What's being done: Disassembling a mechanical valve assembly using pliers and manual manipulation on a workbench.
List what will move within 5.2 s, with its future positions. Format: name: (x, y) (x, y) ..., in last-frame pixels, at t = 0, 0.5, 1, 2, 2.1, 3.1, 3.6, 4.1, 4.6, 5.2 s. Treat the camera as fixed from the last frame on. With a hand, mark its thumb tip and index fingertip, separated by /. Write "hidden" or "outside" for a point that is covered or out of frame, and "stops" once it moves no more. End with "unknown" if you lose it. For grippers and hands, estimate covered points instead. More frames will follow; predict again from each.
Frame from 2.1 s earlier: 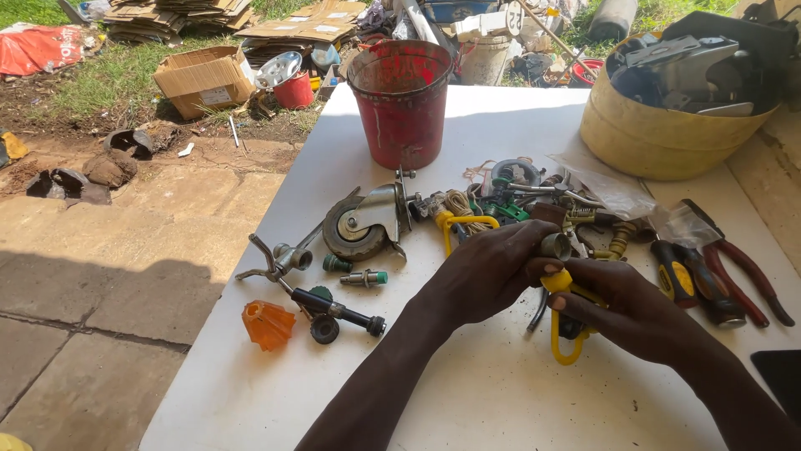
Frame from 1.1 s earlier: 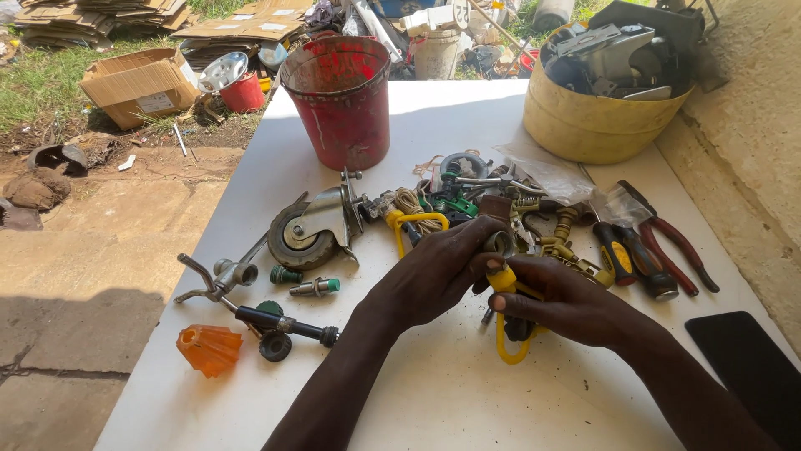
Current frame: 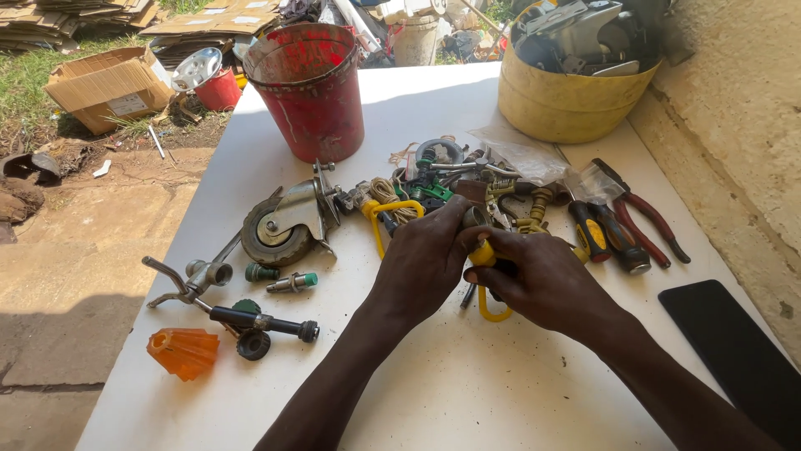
yellow plastic loop handle with black insert: (491, 281) (500, 279) (500, 312) (472, 242) (480, 268) (497, 310) (494, 284) (506, 308) (488, 280) (499, 304)
grey metal T pipe fitting: (473, 222) (468, 219) (479, 240) (451, 230) (441, 221) (471, 241) (443, 244) (469, 239) (440, 235) (464, 236)
left hand: (481, 226)/(474, 226) (466, 201)/(479, 194) (471, 233)/(495, 224) (452, 204)/(449, 243) (439, 196)/(447, 237) (473, 234)/(491, 230) (448, 208)/(455, 197) (470, 227)/(478, 248) (440, 194)/(438, 252) (462, 235)/(483, 195)
right hand: (468, 274)/(466, 242) (466, 271)/(467, 264) (486, 283)/(458, 299) (467, 253)/(475, 235) (456, 257)/(462, 249) (470, 293)/(459, 294) (463, 274)/(470, 256) (480, 275)/(473, 302) (458, 265)/(463, 263) (478, 277)/(467, 291)

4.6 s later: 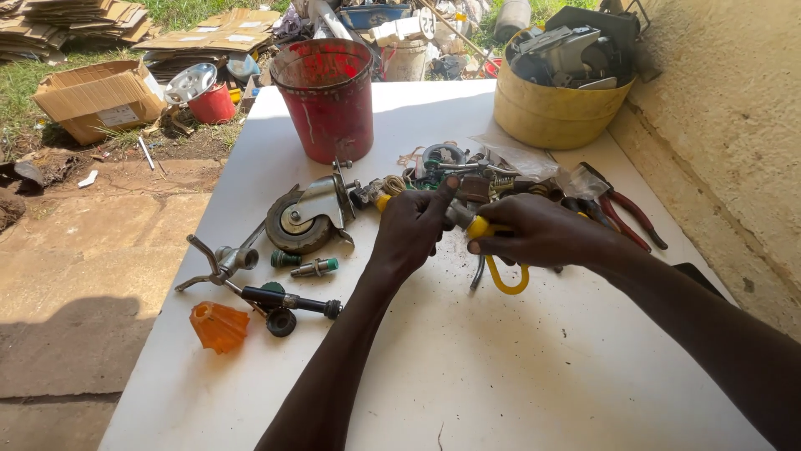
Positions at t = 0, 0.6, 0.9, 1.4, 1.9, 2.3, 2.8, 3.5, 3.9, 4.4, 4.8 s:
yellow plastic loop handle with black insert: (498, 257) (511, 272) (490, 238) (528, 272) (495, 247) (529, 261) (512, 262) (522, 265) (514, 260) (524, 258) (510, 257)
grey metal T pipe fitting: (458, 214) (483, 210) (468, 211) (486, 214) (468, 221) (485, 207) (478, 216) (488, 205) (480, 224) (482, 200) (473, 218)
left hand: (460, 177)/(455, 232) (482, 208)/(498, 176) (472, 187)/(466, 213) (483, 205)/(503, 198) (472, 196)/(462, 236) (472, 201)/(490, 184) (485, 196)/(474, 228) (476, 196)/(496, 197) (484, 196)/(470, 238) (464, 186)/(485, 173) (481, 196)/(475, 227)
right hand: (472, 244)/(475, 244) (494, 247)/(482, 264) (475, 239)/(477, 214) (504, 241)/(489, 275) (481, 248)/(480, 223) (502, 230)/(486, 262) (488, 252)/(476, 230) (502, 231)/(478, 261) (491, 253)/(485, 226) (500, 227)/(483, 256) (481, 253)/(477, 226)

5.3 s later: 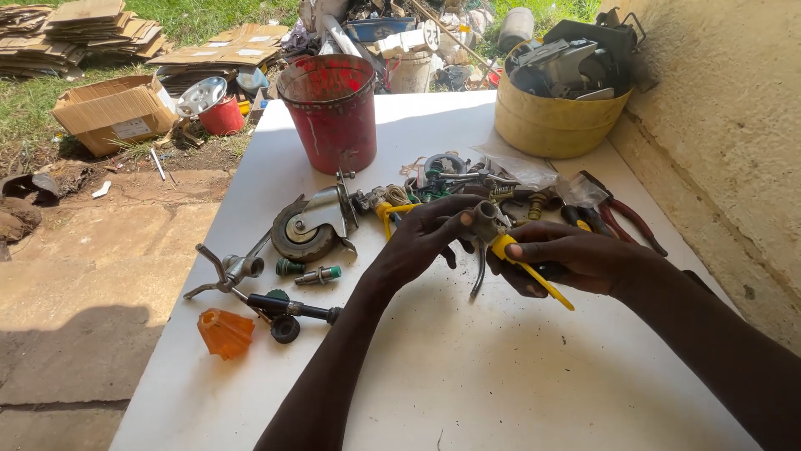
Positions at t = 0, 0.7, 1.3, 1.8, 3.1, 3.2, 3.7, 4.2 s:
yellow plastic loop handle with black insert: (532, 272) (504, 273) (512, 273) (518, 264) (515, 244) (516, 240) (505, 244) (505, 248)
grey metal T pipe fitting: (486, 219) (462, 238) (475, 233) (477, 208) (463, 197) (459, 194) (431, 191) (436, 222)
left hand: (470, 212)/(488, 196) (465, 201)/(470, 227) (481, 207)/(466, 250) (478, 210)/(486, 192) (471, 209)/(472, 193) (466, 206)/(464, 191) (441, 193)/(448, 190) (476, 222)/(470, 210)
right hand: (504, 244)/(491, 274) (483, 264)/(475, 238) (484, 265)/(480, 238) (494, 241)/(482, 260) (500, 218)/(477, 219) (509, 195)/(481, 212) (495, 216)/(477, 213) (495, 217)/(474, 217)

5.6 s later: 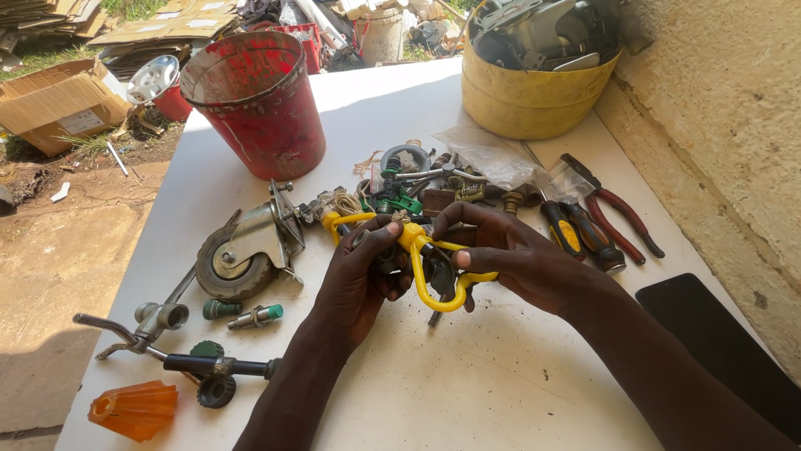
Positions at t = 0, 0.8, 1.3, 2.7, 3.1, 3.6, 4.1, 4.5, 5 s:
yellow plastic loop handle with black insert: (441, 266) (437, 256) (431, 246) (432, 244) (432, 247) (434, 249) (446, 249) (447, 248) (456, 248)
grey metal T pipe fitting: (383, 254) (365, 244) (357, 242) (357, 240) (356, 240) (356, 240) (362, 240) (362, 240) (350, 235)
strand of white thread seal tape: (400, 219) (390, 214) (380, 208) (378, 206) (378, 205) (379, 207) (389, 213) (391, 214) (397, 223)
left hand: (394, 222)/(403, 221) (384, 222)/(395, 218) (376, 219)/(386, 215) (373, 218)/(383, 211) (374, 220)/(384, 210) (375, 223)/(385, 210) (386, 226)/(395, 213) (388, 227)/(398, 214) (370, 215)/(378, 198)
right hand: (461, 251)/(429, 231) (462, 236)/(424, 216) (464, 229)/(431, 219) (465, 216)/(433, 212) (463, 227)/(436, 214) (471, 224)/(439, 202) (492, 227)/(464, 203) (490, 228)/(464, 205) (493, 223)/(471, 202)

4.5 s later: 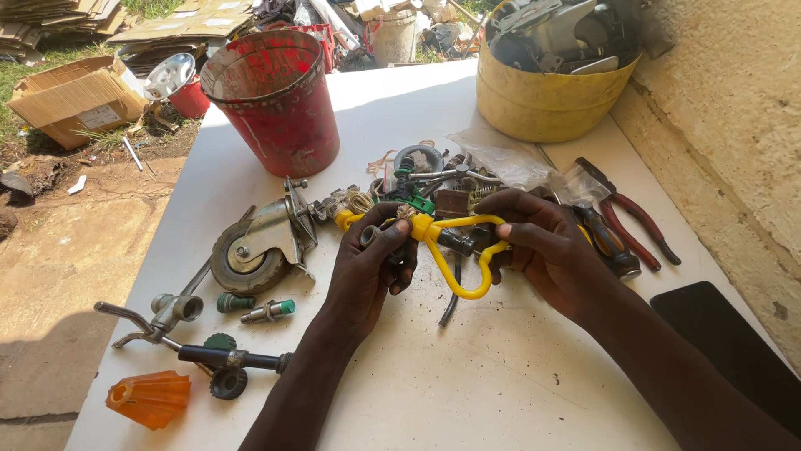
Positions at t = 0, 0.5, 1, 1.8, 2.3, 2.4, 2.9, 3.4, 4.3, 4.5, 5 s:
yellow plastic loop handle with black insert: (461, 248) (469, 249) (467, 253) (447, 253) (430, 251) (430, 257) (456, 273) (456, 292) (462, 316) (460, 319) (459, 323)
grey metal T pipe fitting: (377, 238) (365, 232) (350, 199) (327, 225) (384, 240) (385, 241) (419, 261) (424, 266) (435, 279) (434, 280) (423, 269)
strand of white thread seal tape: (405, 213) (411, 223) (406, 227) (395, 221) (408, 195) (413, 201) (464, 238) (484, 231) (537, 187) (508, 258) (499, 246)
left hand: (403, 226)/(412, 213) (386, 213)/(394, 197) (364, 217)/(354, 188) (338, 197)/(347, 202) (426, 231)/(410, 206) (431, 237)/(418, 211) (460, 274)/(456, 242) (467, 287)/(467, 252) (478, 302)/(480, 272) (475, 301)/(477, 273) (468, 287)/(454, 280)
right hand: (505, 229)/(479, 206) (507, 225)/(485, 203) (502, 229)/(481, 208) (488, 240)/(469, 219) (462, 269)/(452, 229) (457, 276)/(445, 240) (465, 258)/(463, 226) (505, 212)/(498, 214) (599, 150)/(595, 164) (544, 181)/(542, 189) (541, 188)/(539, 189)

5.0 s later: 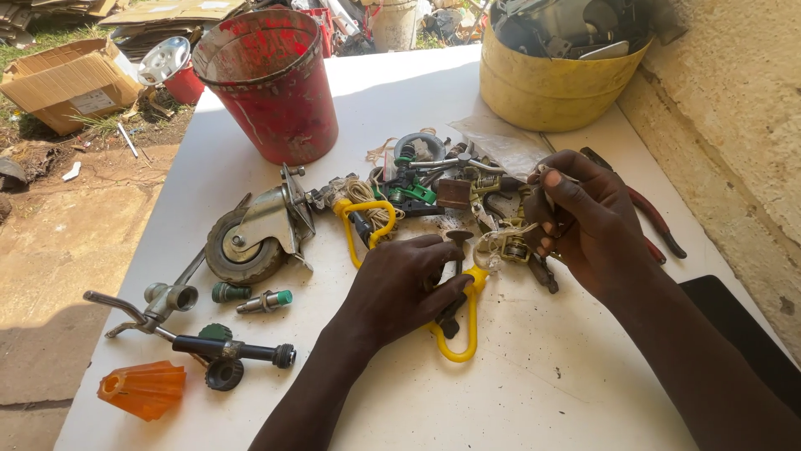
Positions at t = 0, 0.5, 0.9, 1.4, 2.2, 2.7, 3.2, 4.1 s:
yellow plastic loop handle with black insert: (459, 316) (449, 314) (449, 314) (449, 314) (441, 308) (468, 276) (482, 269) (482, 303)
grey metal T pipe fitting: (424, 261) (412, 250) (400, 237) (405, 237) (407, 225) (381, 219) (384, 222) (430, 235)
strand of white thread seal tape: (503, 238) (459, 239) (449, 228) (453, 113) (446, 114) stops
left hand: (470, 279)/(455, 272) (455, 241)/(469, 237) (436, 227)/(440, 222) (392, 227)/(427, 201) (383, 201)/(422, 246) (359, 193)/(411, 236) (360, 192)/(414, 234) (426, 225)/(427, 212)
right hand: (547, 178)/(544, 179) (467, 241)/(444, 216) (482, 232)/(458, 225) (471, 119)/(450, 84) (469, 311)/(454, 297) (491, 284)/(475, 259) (513, 242)/(500, 241) (512, 245)/(482, 245)

